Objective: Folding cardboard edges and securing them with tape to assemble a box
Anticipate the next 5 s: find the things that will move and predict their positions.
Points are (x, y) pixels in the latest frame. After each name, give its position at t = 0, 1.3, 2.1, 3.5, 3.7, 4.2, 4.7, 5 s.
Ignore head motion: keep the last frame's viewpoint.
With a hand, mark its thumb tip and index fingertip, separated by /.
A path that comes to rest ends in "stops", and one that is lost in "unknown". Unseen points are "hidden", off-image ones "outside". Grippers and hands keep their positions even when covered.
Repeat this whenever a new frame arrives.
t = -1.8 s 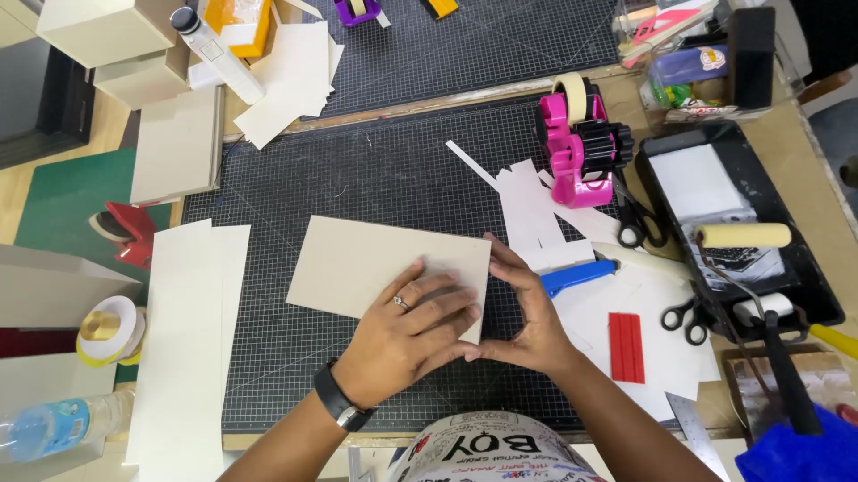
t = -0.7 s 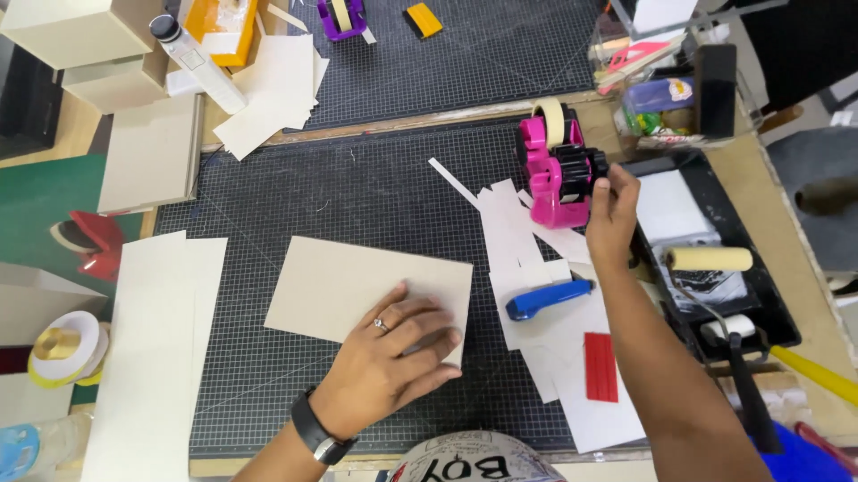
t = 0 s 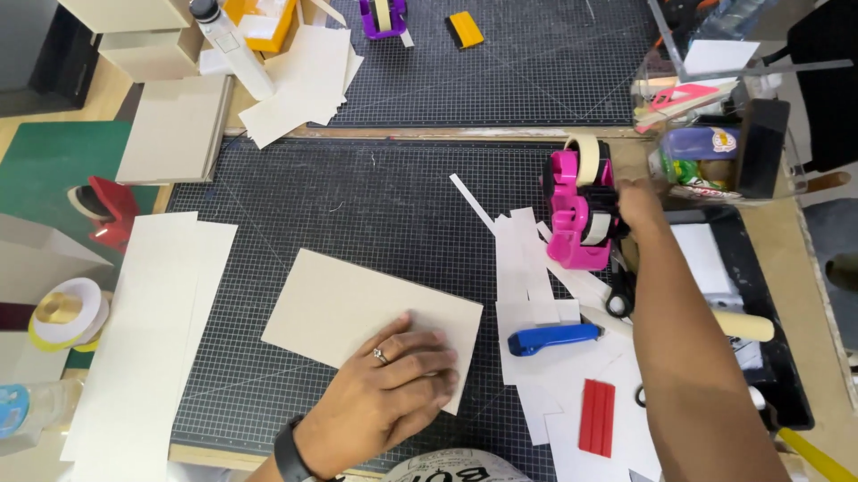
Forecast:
grey cardboard box: (371, 324) (354, 343) (353, 348) (360, 342) (364, 340) (365, 340) stops
piece of masking tape: hidden (474, 394) (461, 397) (455, 404) (453, 407) stops
left hand: (447, 398)/(457, 386) (424, 408)/(437, 384) (436, 418)/(444, 386) (441, 419)/(453, 394) (443, 421)/(452, 396) stops
right hand: (624, 178)/(624, 187) (498, 402)/(488, 399) (482, 408)/(476, 397) (467, 401)/(467, 417) (465, 403)/(464, 423) (461, 403)/(467, 417) (464, 381)/(487, 384) (465, 380)/(484, 381)

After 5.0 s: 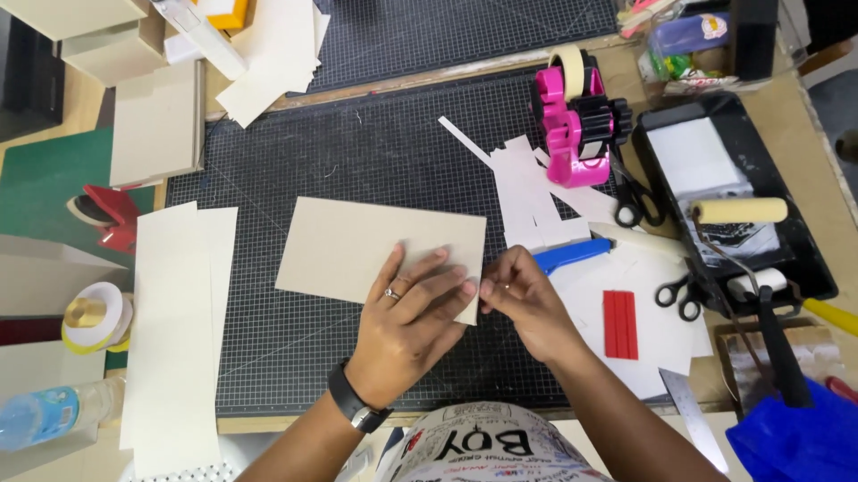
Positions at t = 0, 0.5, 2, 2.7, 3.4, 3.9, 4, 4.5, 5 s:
grey cardboard box: (382, 256) (383, 255) (330, 279) (323, 277) (323, 278) (322, 278) (325, 274) stops
piece of masking tape: (469, 311) (469, 312) (377, 358) (374, 357) (373, 360) hidden hidden hidden hidden
left hand: (471, 319)/(475, 289) (468, 321)/(475, 288) (417, 341)/(403, 321) (420, 332)/(408, 326) (412, 348)/(395, 331) (407, 348)/(397, 340) (405, 345)/(396, 339) (408, 338)/(398, 337) (411, 336)/(411, 312)
right hand: (482, 287)/(500, 286) (477, 316)/(502, 283) (420, 320)/(400, 314) (415, 320)/(397, 325) (417, 328)/(397, 323) (414, 333)/(397, 320) (421, 329)/(407, 290) (426, 315)/(414, 301) (432, 311)/(419, 299)

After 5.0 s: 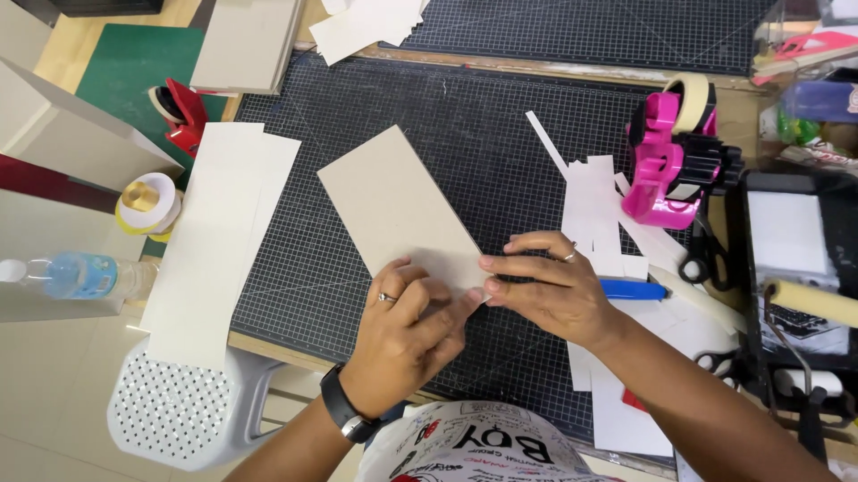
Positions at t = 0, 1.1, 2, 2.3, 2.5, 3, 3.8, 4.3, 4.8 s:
piece of masking tape: hidden hidden (677, 213) (529, 324) (490, 325) (483, 311) (485, 308) (483, 305) (482, 298)
left hand: (467, 318)/(478, 294) (470, 288)/(501, 281) (463, 288)/(492, 284) (461, 294)/(496, 286) (458, 293)/(494, 289) (472, 293)/(488, 285) (475, 298)/(491, 286) (496, 277)/(488, 284) (474, 300)/(470, 280)
right hand: (491, 300)/(486, 284) (603, 251)/(650, 224) (685, 216)/(685, 219) (551, 340)/(545, 329) (510, 338)/(501, 330) (501, 326)/(493, 314) (503, 324)/(495, 311) (504, 323)/(498, 312) (491, 311)/(480, 314)

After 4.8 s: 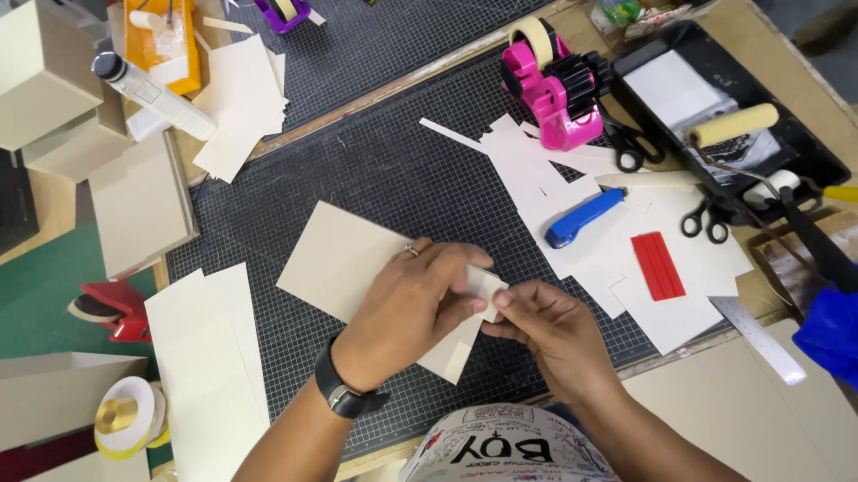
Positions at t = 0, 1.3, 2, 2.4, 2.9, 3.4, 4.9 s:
grey cardboard box: (389, 288) (390, 287) (392, 286) (397, 283) (391, 272) (393, 260) (374, 306)
black crank wheel of pink tape dispenser: (583, 79) (583, 79) (583, 79) (583, 79) (579, 83) (572, 92) (588, 96)
left hand: (483, 300)/(469, 285) (503, 315)/(499, 299) (487, 318)/(503, 276) (494, 299)/(505, 280) (494, 296)/(510, 272) (488, 289)/(506, 271) (440, 339)/(474, 300)
right hand: (503, 299)/(495, 307) (502, 295)/(524, 298) (503, 279)/(497, 276) (521, 270)/(525, 245) (612, 42)/(592, 48) (577, 51)/(576, 72) (512, 339)/(508, 345)

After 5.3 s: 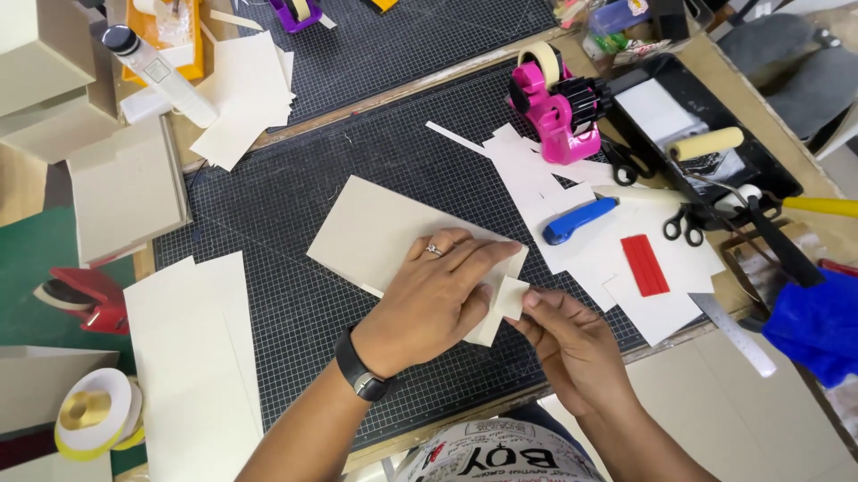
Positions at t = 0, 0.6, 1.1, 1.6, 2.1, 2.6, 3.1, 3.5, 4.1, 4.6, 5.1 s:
grey cardboard box: (416, 254) (418, 255) (420, 251) (420, 253) (430, 251) (434, 245) (432, 250) (436, 254) (429, 258) (419, 259) (416, 256)
red plastic squeegee: (645, 265) (645, 265) (645, 265) (645, 265) (645, 265) (645, 265) (645, 265) (645, 265) (653, 257) (503, 315) (535, 241)
left hand: (490, 290)/(516, 249) (493, 296)/(518, 251) (514, 263)/(527, 233) (504, 299)/(511, 274) (504, 300)/(519, 283) (529, 302)/(521, 291) (508, 305)/(522, 284) (546, 296)/(527, 285) (492, 392)/(438, 329) (523, 300)/(511, 265) (507, 314)/(504, 298)
right hand: (534, 299)/(528, 302) (532, 300)/(524, 299) (531, 301)/(524, 298) (519, 304)/(511, 302) (518, 303)/(509, 315) (517, 303)/(510, 317) (514, 288)/(533, 283) (518, 292)/(543, 279) (653, 271)/(669, 256) (519, 336)/(500, 290) (552, 261)/(538, 224)

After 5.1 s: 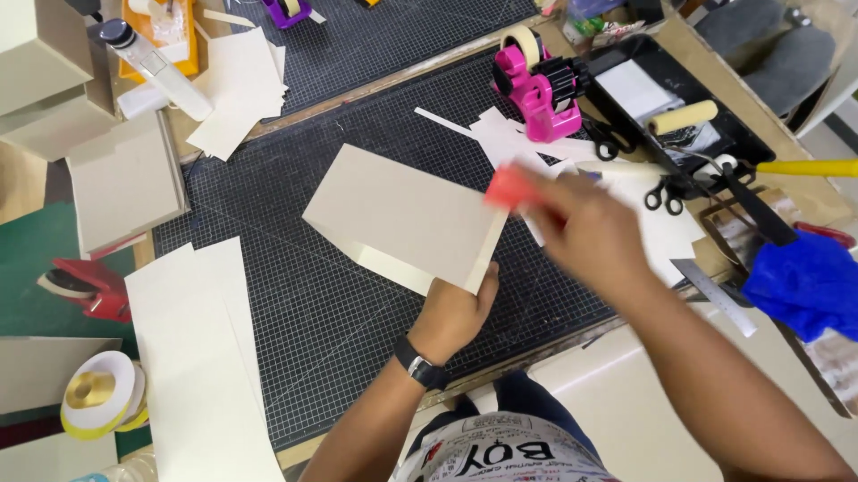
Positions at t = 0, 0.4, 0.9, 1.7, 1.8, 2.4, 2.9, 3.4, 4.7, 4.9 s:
grey cardboard box: (406, 221) (400, 237) (404, 257) (415, 257) (415, 261) (368, 240) (405, 215) (407, 217) (457, 226) (465, 222)
red plastic squeegee: (513, 190) (476, 257) (439, 244) (461, 167) (537, 140) (617, 238) stops
left hand: (494, 271)/(491, 259) (460, 274)/(465, 236) (438, 292)/(441, 241) (436, 311)/(451, 268) (427, 317)/(443, 264) (457, 294)/(449, 313) (433, 342)/(433, 293) (366, 264)/(255, 194) (469, 328)/(418, 238) (510, 315)/(532, 254)
right hand: (532, 213)/(517, 178) (478, 266)/(493, 241) (439, 254)/(430, 235) (469, 178)/(473, 153) (536, 158)/(548, 131) (460, 336)/(497, 220) (478, 228)/(482, 189) (475, 198)/(482, 191) (516, 213)/(512, 188) (513, 332)/(498, 294)

